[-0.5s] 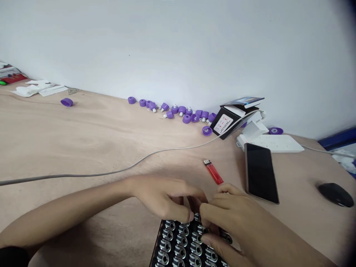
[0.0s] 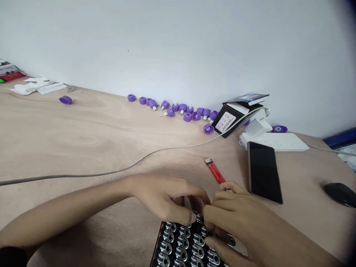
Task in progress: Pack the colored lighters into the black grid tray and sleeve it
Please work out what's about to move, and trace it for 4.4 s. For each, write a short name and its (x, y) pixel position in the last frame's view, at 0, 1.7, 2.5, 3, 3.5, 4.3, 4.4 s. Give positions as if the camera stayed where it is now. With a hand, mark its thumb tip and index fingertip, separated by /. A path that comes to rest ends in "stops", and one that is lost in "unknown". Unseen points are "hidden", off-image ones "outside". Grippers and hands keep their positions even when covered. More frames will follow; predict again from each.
red lighter: (215, 171) (215, 171) (216, 174) (215, 170) (213, 174) (204, 176) (204, 176)
yellow lighter: (315, 262) (315, 262) (256, 211) (237, 188) (245, 188) (217, 215) (213, 215)
left hand: (196, 226)/(211, 219) (211, 237)/(222, 233) (207, 171)/(214, 169) (210, 169)/(214, 170) (214, 166)/(211, 166) (207, 167)/(207, 170) (207, 167)/(208, 170)
right hand: (211, 230)/(208, 239) (274, 215)/(269, 206) (233, 198)/(233, 199) (226, 183)/(228, 174) (242, 181)/(234, 172) (218, 213)/(212, 228) (212, 213)/(213, 234)

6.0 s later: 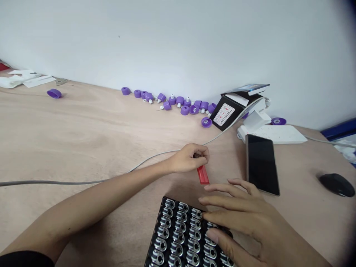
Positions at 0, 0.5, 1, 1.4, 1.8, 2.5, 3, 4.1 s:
red lighter: (202, 171) (202, 172) (202, 172) (202, 172) (206, 171) (209, 193) (213, 220) (209, 221)
yellow lighter: (207, 219) (207, 220) (207, 221) (208, 221) (212, 227) hidden hidden hidden
left hand: (205, 161)/(205, 164) (204, 161)/(206, 164) (204, 161)/(205, 164) (204, 162)/(206, 165) (217, 168)/(215, 160) (231, 213)/(274, 178) (199, 256)/(223, 194) (197, 245)/(220, 200)
right hand: (211, 218)/(205, 225) (222, 214)/(206, 223) (217, 220)/(208, 228) (210, 222)/(205, 227) (230, 199)/(226, 207) (233, 192)/(230, 205) (230, 218)/(209, 227) (223, 218)/(205, 234)

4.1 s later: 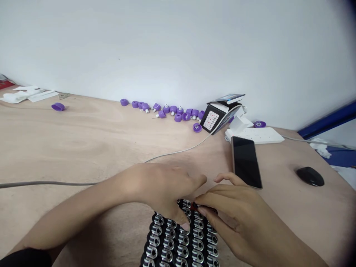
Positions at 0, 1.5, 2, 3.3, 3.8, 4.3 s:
black grid tray of lighters: (181, 239) (181, 239) (181, 239) (183, 173) (183, 175) (183, 177)
left hand: (186, 227)/(206, 191) (184, 203)/(176, 212) (185, 199)/(180, 212) (165, 163)/(165, 146) (169, 165)/(168, 146) (168, 166)/(167, 146)
right hand: (206, 203)/(192, 217) (203, 203)/(195, 219) (198, 203)/(191, 193) (214, 168)/(203, 150) (225, 136)/(219, 127) (231, 94)/(222, 97)

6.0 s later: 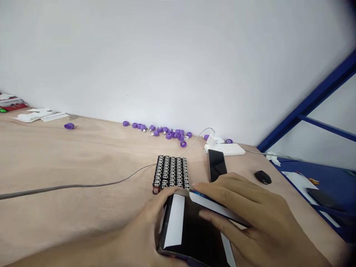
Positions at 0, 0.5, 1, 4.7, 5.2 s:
black grid tray of lighters: (171, 174) (171, 174) (171, 176) (197, 224) (190, 207)
blue lighter box sleeve: (195, 230) (137, 239) (98, 247) (141, 213) (140, 213)
left hand: outside/(184, 186) (121, 240)/(138, 195) (124, 224)/(135, 210) (153, 232)/(172, 184) (152, 231)/(174, 179)
right hand: (208, 209)/(192, 189) (187, 183)/(187, 152) (176, 196)/(179, 155) (205, 207)/(202, 195) (197, 203)/(193, 190)

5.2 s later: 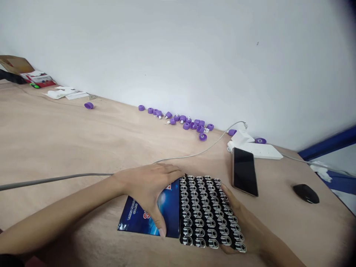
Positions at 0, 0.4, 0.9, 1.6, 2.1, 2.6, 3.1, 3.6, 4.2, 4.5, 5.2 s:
black grid tray of lighters: (208, 212) (207, 208) (207, 206) (211, 206) (213, 206) (212, 203) stops
blue lighter box sleeve: (151, 208) (156, 193) (155, 195) (158, 194) (158, 195) (153, 188) (156, 187) (158, 192) stops
purple lighter: hidden hidden hidden hidden hidden hidden (202, 241) (200, 241) outside outside (245, 246)
left hand: (165, 235)/(194, 178) (177, 262)/(188, 214) (162, 233)/(182, 225) (153, 233)/(186, 240) (158, 245)/(188, 245) (159, 236)/(179, 233) (182, 235)/(183, 225) (201, 266)/(198, 242) outside outside (191, 240)/(214, 205)
right hand: (216, 208)/(211, 192) (213, 233)/(221, 182) (216, 233)/(223, 180) (220, 233)/(221, 176) (221, 230)/(224, 175) (217, 230)/(225, 177) (215, 232)/(223, 182) (224, 236)/(234, 196) (227, 232)/(231, 229) outside/(238, 249) (249, 247)/(242, 240)

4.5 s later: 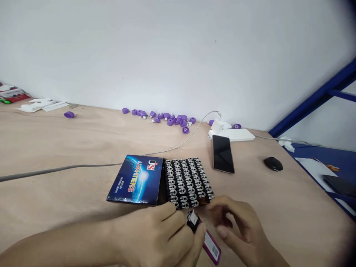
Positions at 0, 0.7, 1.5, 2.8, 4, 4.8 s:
black grid tray of lighters: (187, 182) (187, 182) (187, 182) (187, 182) (182, 176) (184, 174)
purple lighter: (205, 238) (216, 210) (205, 210) hidden hidden hidden
left hand: (192, 244)/(205, 229) (173, 217)/(189, 183) (162, 209)/(183, 172) (144, 161)/(147, 139) (128, 169)/(134, 151) (155, 207)/(163, 198)
right hand: (214, 227)/(208, 213) (218, 210)/(212, 206) (204, 204)/(202, 201) (222, 182)/(216, 163) (196, 169)/(198, 152) (194, 207)/(200, 154)

